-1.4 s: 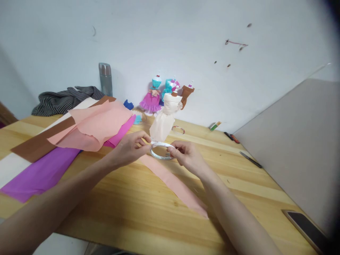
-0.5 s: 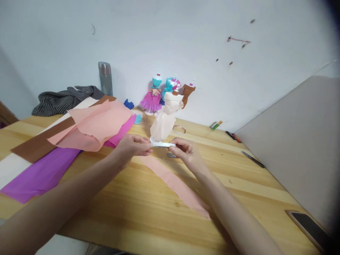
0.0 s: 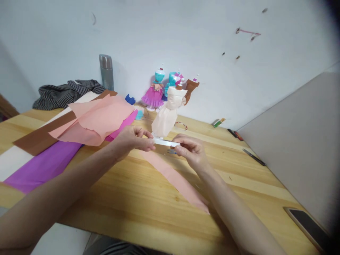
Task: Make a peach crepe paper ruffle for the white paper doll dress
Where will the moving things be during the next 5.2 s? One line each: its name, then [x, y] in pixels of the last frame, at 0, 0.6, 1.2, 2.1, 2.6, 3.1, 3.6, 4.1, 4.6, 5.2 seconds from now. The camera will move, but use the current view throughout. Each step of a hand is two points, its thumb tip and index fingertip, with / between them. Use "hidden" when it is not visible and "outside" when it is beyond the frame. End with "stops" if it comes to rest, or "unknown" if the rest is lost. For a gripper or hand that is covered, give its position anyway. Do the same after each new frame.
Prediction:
white double-sided tape roll: [166, 143] [152, 124] [139, 131] [152, 150] [152, 150] [154, 154] [152, 148] stops
peach crepe paper strip: [177, 179] [177, 179] [172, 176] [174, 166] [168, 163] [165, 163] [163, 158] [164, 161] [171, 160] [171, 162]
left hand: [155, 144]/[140, 142] [145, 128]/[141, 135] [138, 137]/[137, 142] [153, 156]/[153, 162] [155, 158]/[153, 164] [155, 156]/[152, 165] [151, 147]/[148, 156] [149, 144]/[148, 152] [150, 145]/[148, 154] [151, 148]/[148, 155]
right hand: [174, 147]/[170, 149] [159, 150]/[161, 152] [163, 164]/[157, 155] [163, 157]/[170, 161] [161, 154]/[167, 159] [159, 155]/[166, 159] [159, 156]/[155, 151] [159, 156]/[158, 159] [162, 147]/[167, 153] [160, 151]/[165, 155]

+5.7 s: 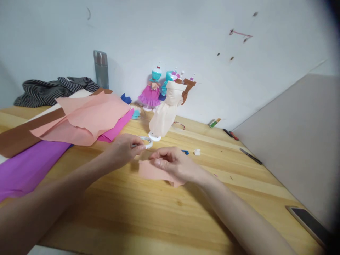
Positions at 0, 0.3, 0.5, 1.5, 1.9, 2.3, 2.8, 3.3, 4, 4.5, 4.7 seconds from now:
white double-sided tape roll: [143, 143] [130, 148] [123, 148] stops
peach crepe paper strip: [159, 172] [162, 207] [162, 207] [159, 164] [151, 168] [149, 168] [149, 170] [149, 171] [149, 172] [149, 175] [148, 176]
blue thread snips: [185, 152] [173, 150] [174, 150] [190, 143] [177, 151] [168, 149] [171, 151] [165, 151] [166, 152] [165, 156] [164, 155]
left hand: [146, 145]/[141, 154] [128, 153]/[126, 158] unknown
right hand: [154, 160]/[154, 162] [175, 152]/[174, 153] [181, 152]/[177, 152] [169, 144]/[181, 150] [169, 147]/[166, 153] [172, 147]/[174, 158] [172, 150]/[186, 161] [166, 151]/[174, 165] [166, 153]/[181, 164] [164, 157]/[174, 167] [163, 157]/[171, 167]

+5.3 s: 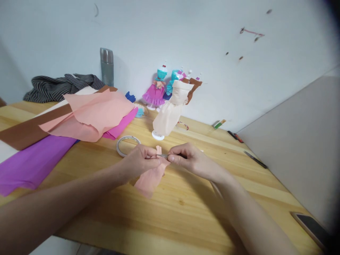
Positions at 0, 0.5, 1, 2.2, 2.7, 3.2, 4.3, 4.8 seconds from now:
white double-sided tape roll: [129, 146] [129, 146] [129, 146] [129, 146] [131, 146] [142, 142] [160, 151] [158, 150]
peach crepe paper strip: [152, 176] [150, 169] [147, 162] [171, 187] [261, 193] [228, 187] [189, 174] [190, 177]
blue thread snips: [166, 157] [182, 145] [176, 161] [186, 166] [186, 166] [186, 166] hidden hidden
small peach paper scrap: [159, 149] hidden hidden hidden hidden [143, 160] hidden hidden
left hand: [163, 162]/[149, 168] [159, 154]/[151, 157] [157, 142]/[152, 147] [174, 183]/[176, 168] [128, 155]/[121, 154] [139, 147]/[138, 152] [159, 159]/[153, 159] [157, 160]/[152, 161]
right hand: [166, 158]/[178, 167] [179, 147]/[183, 153] [175, 164]/[178, 164] [179, 189]/[167, 182] [305, 191]/[275, 190] [237, 187]/[234, 183] [170, 159]/[177, 164] [172, 160]/[178, 165]

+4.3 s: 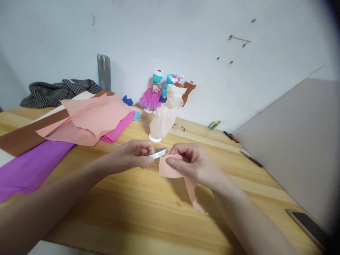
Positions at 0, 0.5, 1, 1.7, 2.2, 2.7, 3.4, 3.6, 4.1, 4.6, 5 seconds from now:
white double-sided tape roll: [155, 153] [153, 152] [153, 153] [151, 154] [152, 153] [154, 156] [151, 151] [151, 150] [150, 150] stops
peach crepe paper strip: [183, 174] [184, 177] [182, 179] [180, 191] [180, 192] [180, 191] [176, 189] [174, 187] [176, 191] [180, 193] [179, 192]
right hand: [165, 161]/[172, 166] [167, 162]/[173, 166] [165, 161]/[168, 165] [163, 161]/[166, 168] [161, 158]/[166, 167] [159, 160]/[165, 166] [159, 161]/[162, 169] [155, 161]/[162, 168] [158, 160]/[161, 166] [158, 161]/[159, 166] [158, 157]/[163, 164]

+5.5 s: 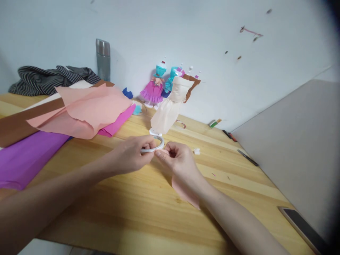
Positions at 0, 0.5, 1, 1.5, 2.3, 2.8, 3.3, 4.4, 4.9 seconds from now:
white double-sided tape roll: [153, 144] [152, 144] [153, 144] [152, 144] [151, 144] [153, 147] [152, 146] [152, 146] [156, 136]
peach crepe paper strip: [181, 189] [163, 157] [163, 159] [162, 159] [159, 156] [160, 161] [160, 159] [159, 161] [174, 161]
left hand: [152, 152]/[151, 155] [154, 150]/[151, 152] [154, 151]/[150, 154] [154, 151]/[151, 155] [153, 154]/[148, 156] [151, 153]/[148, 155] [151, 152]/[148, 156] [152, 154]/[148, 158] [151, 135]/[147, 134]
right hand: [157, 151]/[168, 160] [161, 151]/[166, 157] [157, 155]/[157, 159] [158, 155]/[159, 159] [155, 153]/[169, 156] [157, 153]/[165, 159] [157, 155]/[160, 160] [155, 155]/[164, 155] [163, 143]/[165, 145]

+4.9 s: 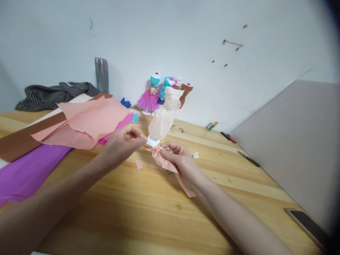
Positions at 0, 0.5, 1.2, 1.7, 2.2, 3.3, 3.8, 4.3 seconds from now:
white double-sided tape roll: [152, 143] [149, 141] [149, 155] [150, 155] [149, 155] [148, 154] [152, 144] [151, 141]
peach crepe paper strip: [170, 166] [169, 164] [175, 189] [155, 165] [162, 167] [164, 172] [165, 173] [161, 170]
left hand: [147, 143]/[144, 142] [153, 158]/[146, 163] [152, 162]/[143, 169] [152, 163]/[145, 169] [142, 154]/[134, 167] [143, 151]/[145, 161] [144, 144]/[144, 146] [139, 144]/[140, 148]
right hand: [159, 150]/[161, 152] [158, 150]/[161, 151] [152, 164]/[151, 165] [155, 160]/[151, 156] [155, 156]/[151, 156] [155, 158]/[151, 162] [155, 154]/[151, 147] [151, 163]/[151, 144]

